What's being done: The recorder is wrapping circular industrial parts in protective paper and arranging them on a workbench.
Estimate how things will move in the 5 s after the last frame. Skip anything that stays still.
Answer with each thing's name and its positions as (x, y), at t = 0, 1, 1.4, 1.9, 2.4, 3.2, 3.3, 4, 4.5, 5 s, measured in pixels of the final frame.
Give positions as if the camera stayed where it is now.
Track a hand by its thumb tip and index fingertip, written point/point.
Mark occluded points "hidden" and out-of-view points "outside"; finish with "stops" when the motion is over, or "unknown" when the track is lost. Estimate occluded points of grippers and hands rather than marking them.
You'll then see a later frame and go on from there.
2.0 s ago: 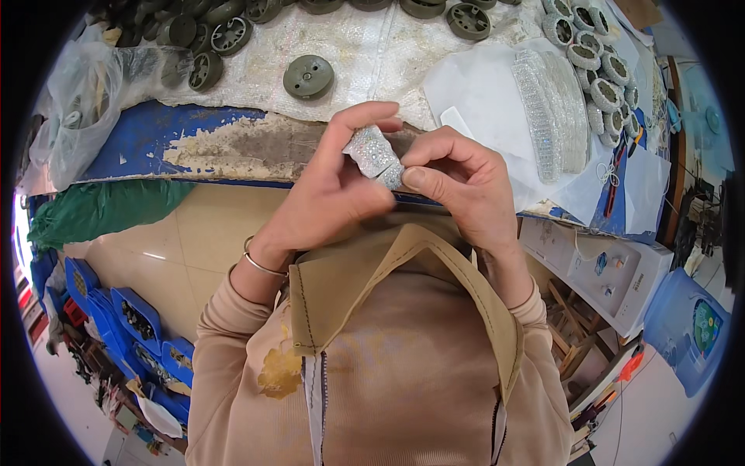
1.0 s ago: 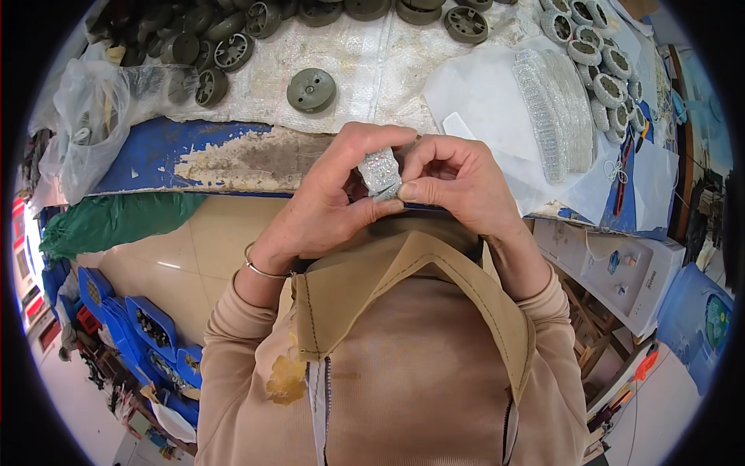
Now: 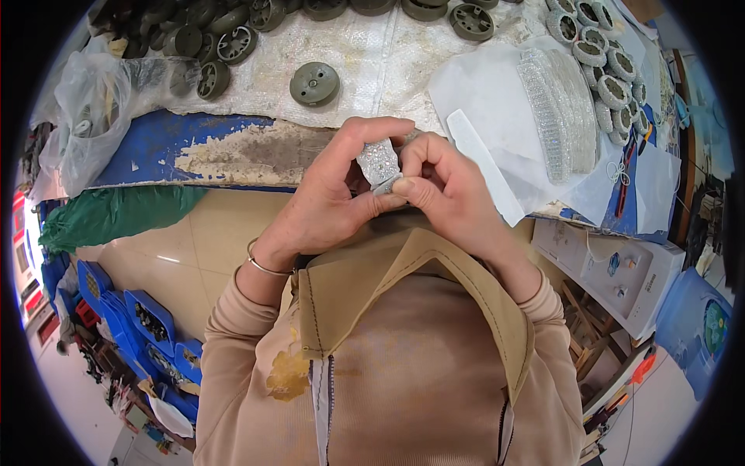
olive wheel wrapped in silver glitter strip: (378, 165) (385, 172) (391, 168) (392, 173) (393, 178) (352, 206) (351, 223) (348, 220) (354, 201) (355, 202)
left hand: (407, 201)/(407, 129) (403, 206)/(409, 137) (391, 191)/(410, 131) (397, 193)/(421, 140) (408, 195)/(427, 138) (306, 133)/(395, 169) (327, 158)/(389, 190) (342, 169)/(371, 189) (330, 145)/(364, 151) (321, 148)/(368, 154)
right hand: (394, 188)/(408, 181) (394, 198)/(409, 186) (395, 188)/(415, 178) (400, 192)/(421, 185) (403, 191)/(434, 110) (389, 168)/(343, 155) (370, 192)/(327, 178) (367, 200)/(342, 158) (356, 220)/(349, 156) (346, 243)/(344, 163)

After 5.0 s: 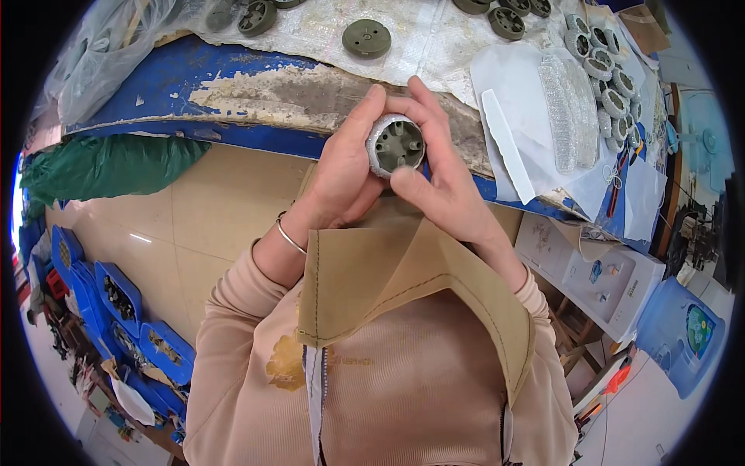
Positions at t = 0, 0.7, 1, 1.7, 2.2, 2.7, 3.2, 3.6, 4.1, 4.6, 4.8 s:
olive wheel wrapped in silver glitter strip: (397, 146) (385, 137) (388, 136) (408, 143) (406, 167) (407, 156) (405, 138) (404, 132) (410, 133) (412, 141) (413, 145)
left hand: (370, 90)/(413, 105) (368, 82)/(419, 108) (368, 82)/(418, 109) (342, 78)/(394, 94) (412, 109)/(451, 162) (427, 102)/(450, 132) (413, 87)/(434, 119) (397, 83)/(426, 102) (385, 88)/(423, 98) (388, 93)/(428, 101) (395, 100)/(434, 111)
right hand: (388, 180)/(392, 106) (461, 107)/(437, 94) (418, 132)/(410, 90) (410, 183)/(426, 92) (447, 181)/(415, 107) (441, 126)/(405, 106) (433, 127)/(404, 102) (421, 133)/(401, 95) (392, 160)/(406, 95) (398, 152)/(406, 103) (405, 156)/(402, 107)

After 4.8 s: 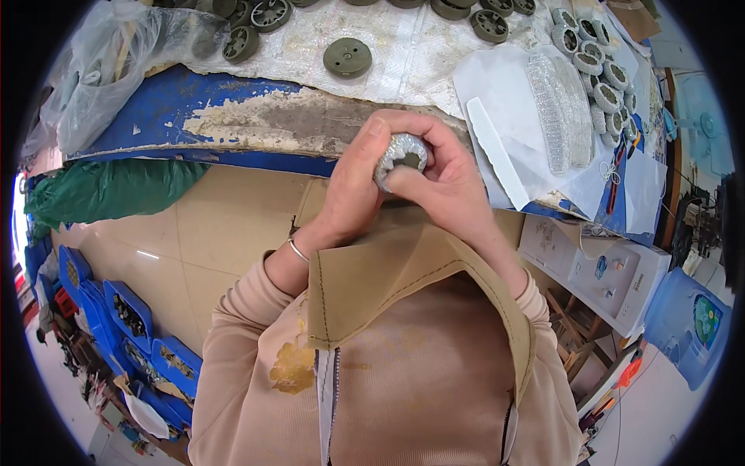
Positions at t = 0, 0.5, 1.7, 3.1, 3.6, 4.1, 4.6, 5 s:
olive wheel wrapped in silver glitter strip: (402, 161) (388, 166) (607, 43) stops
olive plastic wheel: (347, 57) (347, 57) (347, 57) (353, 113) (375, 123) (376, 126) (376, 132) (377, 133)
silver glitter strip with white backing: (496, 151) (496, 151) (496, 151) (465, 159) (433, 141) (410, 164) (404, 168) (404, 168)
left hand: (376, 122)/(417, 128) (367, 118)/(407, 130) (439, 152)/(449, 131) (342, 129)/(360, 83) (341, 115)/(369, 88) (384, 161)/(383, 86) (398, 168)/(392, 104) (392, 161)/(393, 105)
right hand: (390, 177)/(384, 129) (410, 146)/(382, 120) (621, 56)/(645, 43) (474, 146)/(467, 135) (444, 141)/(440, 139) (422, 151)/(427, 151) (408, 152)/(419, 161) (406, 151)/(417, 160)

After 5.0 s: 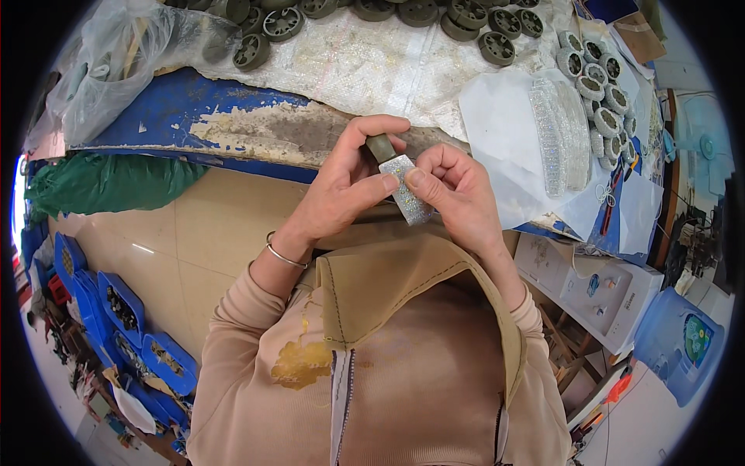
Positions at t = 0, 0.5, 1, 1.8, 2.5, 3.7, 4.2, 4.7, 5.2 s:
olive plastic wheel: (382, 153) (382, 159) (358, 169) (361, 158) (361, 163) (389, 167) (385, 167) (401, 175) (399, 169)
silver glitter strip with white backing: (406, 190) (410, 189) (394, 195) (440, 176) (431, 189) (430, 176) (422, 170) (430, 176) (430, 173)
left hand: (395, 183)/(400, 126) (392, 204)/(396, 113) (372, 213)/(385, 134) (376, 177)/(376, 132) (388, 172)/(360, 123) (412, 199)/(384, 106) (410, 194)/(371, 102) (416, 214)/(396, 107) (424, 196)/(373, 104)
right hand: (409, 172)/(419, 181) (414, 168)/(422, 177) (380, 176)/(396, 106) (454, 175)/(413, 156) (423, 187)/(401, 176) (446, 177)/(422, 158) (435, 184)/(427, 169) (437, 191)/(429, 171) (431, 188)/(430, 172)

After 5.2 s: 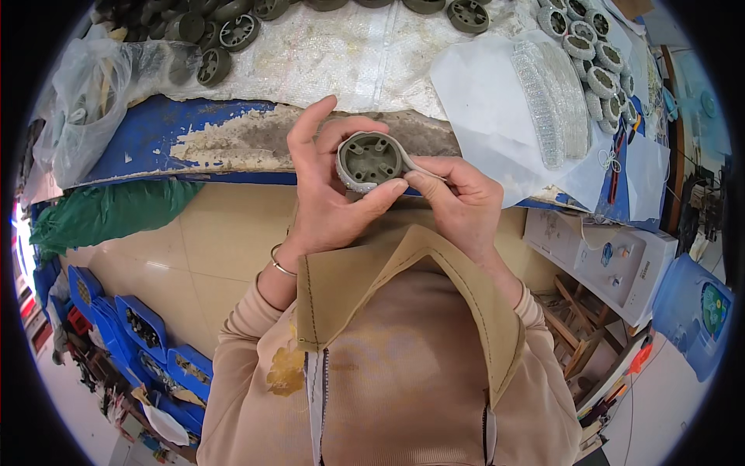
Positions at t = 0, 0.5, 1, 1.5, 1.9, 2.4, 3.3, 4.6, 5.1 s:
olive plastic wheel: (370, 161) (375, 157) (372, 149) (363, 153) (363, 148) (358, 170) (357, 152) (395, 194) (404, 194)
silver glitter strip with white backing: (404, 160) (410, 155) (371, 156) (396, 144) (393, 145) (394, 149) (387, 154) (387, 213) (395, 213)
left hand: (402, 186)/(333, 97) (393, 194)/(353, 89) (399, 179)/(346, 85) (393, 179)/(321, 93) (393, 175)/(319, 95) (384, 202)/(309, 100) (397, 182)/(315, 113) (396, 148)/(423, 187) (414, 149)/(428, 191)
right hand: (411, 175)/(409, 157) (423, 171)/(417, 159) (429, 147)/(422, 138) (409, 160)/(405, 150) (403, 158)/(394, 143) (425, 156)/(417, 150) (398, 165)/(394, 143) (430, 203)/(390, 141) (408, 162)/(377, 142)

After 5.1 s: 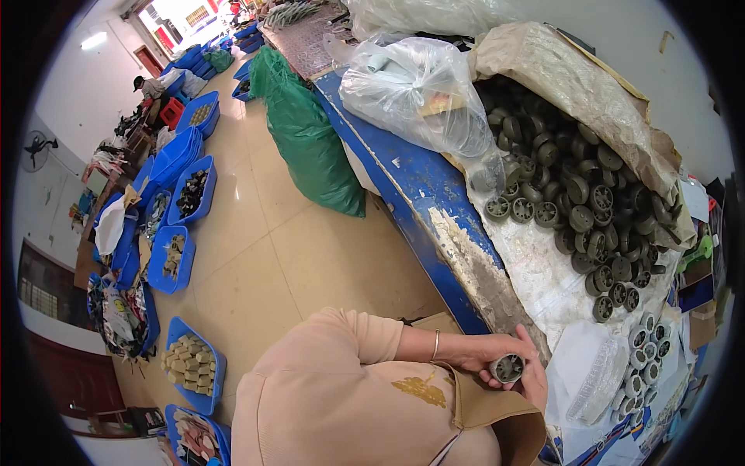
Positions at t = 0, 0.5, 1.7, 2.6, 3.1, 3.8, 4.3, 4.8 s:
olive plastic wheel: (508, 367) (512, 355) (522, 349) (527, 352) (512, 344) (503, 353) (508, 344) (521, 341)
silver glitter strip with white backing: (494, 372) (499, 359) (512, 355) (526, 348) (505, 333) (491, 349) (498, 336) (525, 341)
left hand: (533, 352)/(517, 375) (531, 337)/(532, 355) (532, 329)/(534, 340) (530, 353)/(540, 329) (525, 311)/(535, 323) (526, 323)/(531, 328) (524, 314)/(527, 318) (526, 358)/(534, 335)
right hand: (531, 354)/(518, 333) (532, 352)/(519, 335) (521, 355)/(532, 328) (500, 360)/(541, 341) (496, 355)/(532, 338) (522, 345)/(515, 333) (497, 359)/(529, 326) (502, 354)/(536, 339)

